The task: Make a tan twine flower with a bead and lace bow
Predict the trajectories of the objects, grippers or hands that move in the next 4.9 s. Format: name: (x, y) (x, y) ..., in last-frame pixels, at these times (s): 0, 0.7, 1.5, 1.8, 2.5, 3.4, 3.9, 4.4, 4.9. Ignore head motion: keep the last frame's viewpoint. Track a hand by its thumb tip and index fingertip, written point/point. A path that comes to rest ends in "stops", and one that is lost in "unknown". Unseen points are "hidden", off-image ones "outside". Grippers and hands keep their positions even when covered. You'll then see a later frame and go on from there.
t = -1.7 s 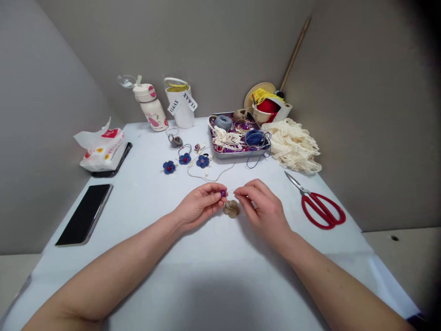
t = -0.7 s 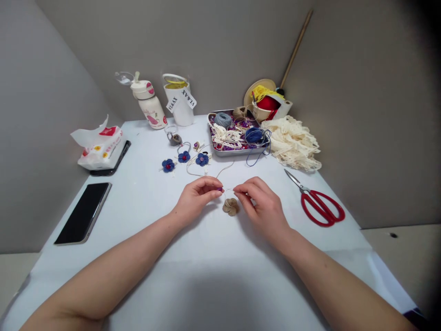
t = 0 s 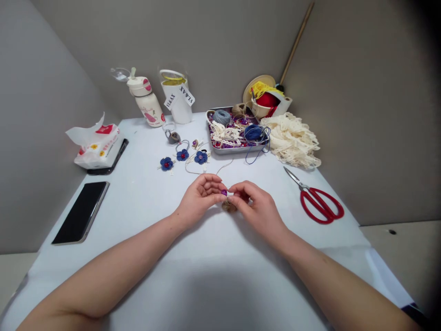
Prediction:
tan twine flower: (229, 206) (229, 206) (229, 206) (229, 206) (232, 208) (231, 207) (223, 195) (224, 200) (226, 203)
purple bead: (224, 193) (230, 191) (240, 190) (243, 195) (253, 197) hidden hidden hidden hidden
needle with white thread: (229, 193) (231, 190) (249, 183) (276, 180) (296, 174) (238, 190) (236, 184) (234, 183) (228, 190)
left hand: (226, 197)/(220, 183) (231, 191)/(230, 191) (220, 188)/(217, 191) (226, 193)/(223, 194) (232, 195)/(234, 201) (223, 200)/(224, 202) (221, 191)/(218, 188) (223, 194)/(221, 189) (224, 196)/(223, 190)
right hand: (232, 197)/(230, 197) (229, 194)/(232, 192) (260, 173)/(261, 175) (294, 159)/(298, 163) (317, 154)/(323, 158) (248, 192)/(245, 195) (244, 189)/(243, 191) (238, 187)/(238, 189) (237, 191)/(236, 193)

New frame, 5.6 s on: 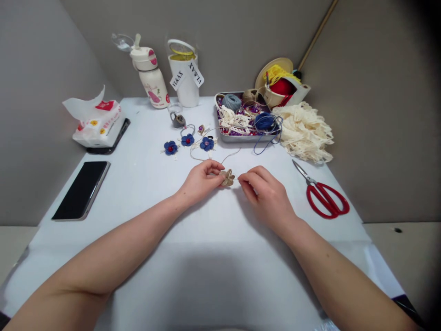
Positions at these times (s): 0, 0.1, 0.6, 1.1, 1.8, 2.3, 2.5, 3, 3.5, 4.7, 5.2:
tan twine flower: (228, 178) (228, 179) (229, 179) (227, 178) (228, 181) (228, 181) (229, 181) (231, 182) (232, 179) (246, 196) (245, 197)
needle with white thread: (236, 178) (236, 179) (236, 178) (234, 179) (233, 181) (233, 181) (233, 181) (234, 181) (234, 181) (243, 183) (269, 162)
left hand: (228, 177)/(224, 171) (227, 178)/(224, 170) (228, 180)/(224, 169) (226, 178)/(223, 172) (226, 179)/(225, 176) (227, 180)/(226, 177) (226, 180)/(228, 179) (226, 182)/(231, 181) (227, 178)/(230, 177) (240, 194)/(245, 195) (242, 193)/(240, 187)
right hand: (245, 182)/(238, 185) (245, 182)/(238, 186) (243, 182)/(237, 186) (242, 183)/(237, 186) (240, 184)/(235, 188) (240, 185)/(234, 189) (240, 185)/(235, 192) (243, 189)/(236, 195) (240, 185)/(236, 185) (242, 180)/(241, 185) (271, 153)/(275, 157)

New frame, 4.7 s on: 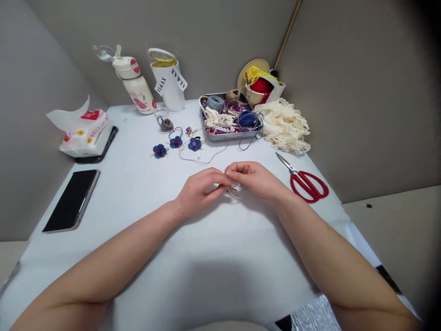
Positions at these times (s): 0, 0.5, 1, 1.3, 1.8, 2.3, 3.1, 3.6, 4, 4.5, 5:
tan twine flower: (232, 188) (230, 189) (221, 179) (214, 168) (213, 165) (217, 170) (210, 163) (211, 164) (218, 171) (221, 178) (224, 181)
purple bead: hidden (237, 204) (219, 189) (214, 183) (224, 176) (230, 170) (214, 183) (211, 184) (212, 184) (213, 194) (213, 195)
needle with white thread: (229, 177) (252, 155) (266, 168) hidden hidden hidden hidden hidden hidden hidden hidden
left hand: (226, 187)/(231, 187) (227, 185)/(225, 181) (219, 176)/(217, 172) (213, 165)/(208, 161) (210, 163)/(205, 160) (213, 167)/(212, 165) (208, 161)/(204, 159) (209, 162)/(205, 160) (214, 168)/(210, 165) (219, 175)/(216, 171) (222, 178)/(219, 176)
right hand: (226, 175)/(227, 179) (254, 148)/(257, 150) (271, 142)/(276, 148) (219, 181)/(223, 177) (219, 179)/(222, 183) (226, 173)/(228, 173) (211, 187)/(213, 186) (207, 191)/(212, 189) (223, 176)/(221, 170) (227, 176)/(223, 169) (231, 171)/(233, 176)

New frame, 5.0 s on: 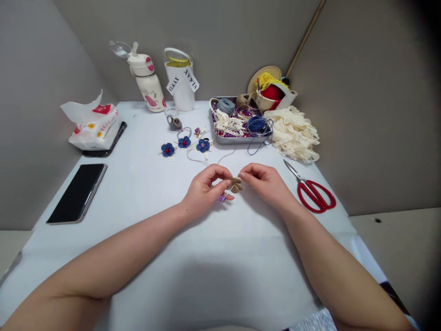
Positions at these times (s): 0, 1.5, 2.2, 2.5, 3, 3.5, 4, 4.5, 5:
tan twine flower: (235, 185) (228, 177) (227, 176) (229, 179) (226, 177) (230, 184) (234, 185) (228, 174) (230, 173)
purple bead: (223, 198) (228, 182) (224, 180) (226, 181) (223, 178) (227, 185) (232, 188) (229, 177) (230, 178)
left hand: (233, 182)/(230, 179) (228, 177)/(224, 175) (228, 173)/(222, 172) (230, 174)/(224, 172) (226, 174)/(223, 171) (229, 182)/(234, 176) (232, 187)/(236, 180) (230, 176)/(227, 172) (230, 175)/(228, 172)
right hand: (240, 175)/(241, 180) (230, 184)/(229, 184) (234, 178)/(233, 169) (234, 182)/(231, 180) (234, 182)/(231, 175) (236, 182)/(235, 185) (236, 180)/(235, 184) (232, 180)/(232, 179) (233, 179)/(232, 178)

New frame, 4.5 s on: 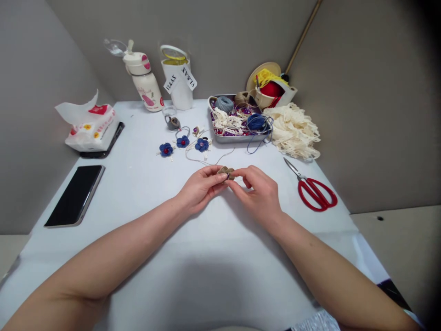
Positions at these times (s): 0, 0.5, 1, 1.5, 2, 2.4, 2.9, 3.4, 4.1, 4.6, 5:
tan twine flower: (227, 174) (229, 173) (227, 172) (228, 175) (231, 180) (234, 185) (237, 188) (237, 188) (231, 176) stops
purple bead: (228, 177) (230, 178) (230, 175) (229, 176) (230, 181) (233, 185) (236, 189) (236, 188) (231, 178) stops
left hand: (229, 176)/(227, 172) (229, 175)/(227, 172) (230, 175)/(226, 171) (229, 176)/(227, 172) (229, 179)/(232, 175) (234, 183)/(236, 181) (237, 191)/(238, 188) (237, 189)/(238, 187) (233, 180)/(234, 173) stops
right hand: (232, 180)/(232, 179) (232, 179)/(231, 178) (234, 178)/(230, 177) (240, 173)/(238, 169) (238, 179)/(239, 184) (240, 179)/(242, 186) (240, 183)/(243, 188) (241, 183)/(244, 189) (237, 177)/(238, 180) (236, 178)/(240, 182) (242, 173)/(241, 173)

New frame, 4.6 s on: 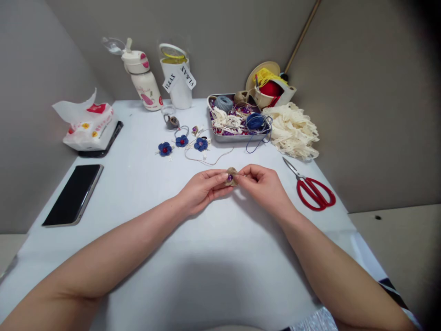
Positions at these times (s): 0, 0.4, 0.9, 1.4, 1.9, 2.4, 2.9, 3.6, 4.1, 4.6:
left hand: (230, 177)/(233, 174) (232, 179)/(232, 174) (232, 178)/(233, 172) (233, 184)/(229, 167) (229, 175)/(227, 170) (232, 179)/(231, 175) (224, 172)/(227, 172) (220, 165)/(229, 172) (229, 177)/(229, 174) (232, 190)/(234, 183)
right hand: (234, 177)/(239, 181) (241, 172)/(240, 172) (234, 179)/(231, 177) (239, 178)/(235, 173) (235, 173)/(235, 177) (237, 173)/(235, 173) (246, 168)/(241, 161) (245, 169)/(238, 169) (243, 176)/(234, 168) (247, 176)/(243, 182)

